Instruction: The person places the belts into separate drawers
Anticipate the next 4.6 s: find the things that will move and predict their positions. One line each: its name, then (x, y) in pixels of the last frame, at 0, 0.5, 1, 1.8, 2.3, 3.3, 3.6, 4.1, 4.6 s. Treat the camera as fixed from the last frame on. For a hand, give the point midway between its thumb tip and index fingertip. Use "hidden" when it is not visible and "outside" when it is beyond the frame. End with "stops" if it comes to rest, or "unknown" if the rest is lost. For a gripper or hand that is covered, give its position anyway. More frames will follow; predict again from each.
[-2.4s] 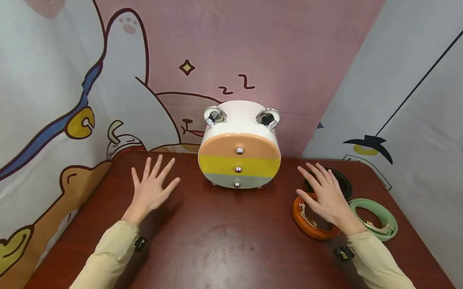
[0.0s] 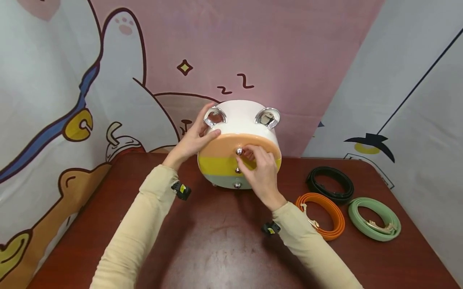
peach-orange drawer with silver knob: (239, 147) (239, 147) (240, 151) (240, 156) (240, 159) (240, 163) (240, 163) (238, 165) (238, 171)
right hand: (245, 153) (244, 152) (245, 157) (245, 166) (245, 173) (245, 181) (245, 181) (243, 185) (244, 197)

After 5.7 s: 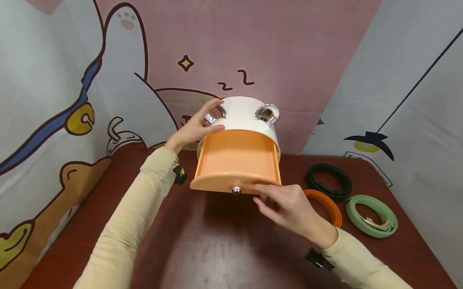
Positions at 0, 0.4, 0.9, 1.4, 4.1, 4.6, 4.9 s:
right hand: (259, 195) (274, 195) (292, 198) (311, 197) unknown

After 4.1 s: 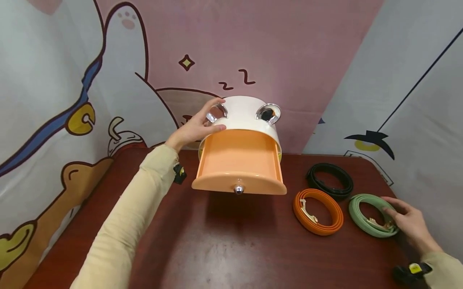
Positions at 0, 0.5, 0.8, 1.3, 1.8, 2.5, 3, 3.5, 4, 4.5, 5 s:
coiled green belt: hidden (371, 215) (371, 216) (369, 213) (349, 206) (330, 186) (324, 170) (305, 156) (281, 150) (259, 151) (246, 154)

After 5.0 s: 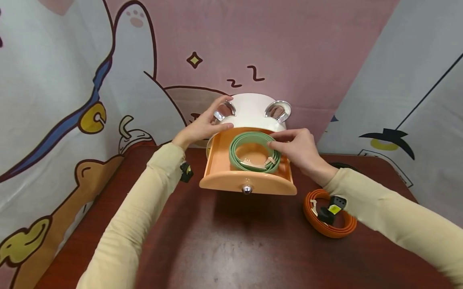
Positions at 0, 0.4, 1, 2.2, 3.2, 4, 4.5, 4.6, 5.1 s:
coiled green belt: (255, 153) (245, 155) stops
right hand: (274, 141) (264, 142) (258, 142) (281, 149) (269, 181) (256, 196) (252, 197) stops

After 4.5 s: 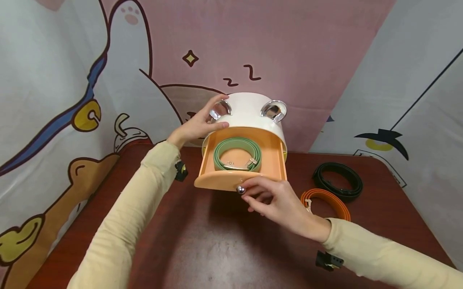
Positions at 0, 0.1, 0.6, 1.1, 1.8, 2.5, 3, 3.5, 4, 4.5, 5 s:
peach-orange drawer with silver knob: (242, 165) (242, 164) (242, 164) (242, 163) (244, 157) (244, 149) (243, 146) (244, 143) stops
right hand: (247, 196) (246, 196) (246, 194) (247, 188) (248, 176) (249, 159) (249, 154) (249, 150) (249, 147) stops

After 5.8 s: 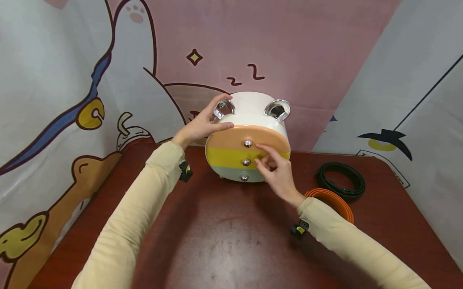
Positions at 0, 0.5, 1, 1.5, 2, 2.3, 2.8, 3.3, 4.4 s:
yellow drawer with silver knob: (247, 160) (247, 160) (247, 160) (249, 159) (248, 160) (248, 162) (248, 165) (248, 167) (249, 170)
right hand: (261, 155) (256, 165) (253, 166) (250, 164) (251, 165) (251, 168) (249, 173) (250, 176) (251, 181)

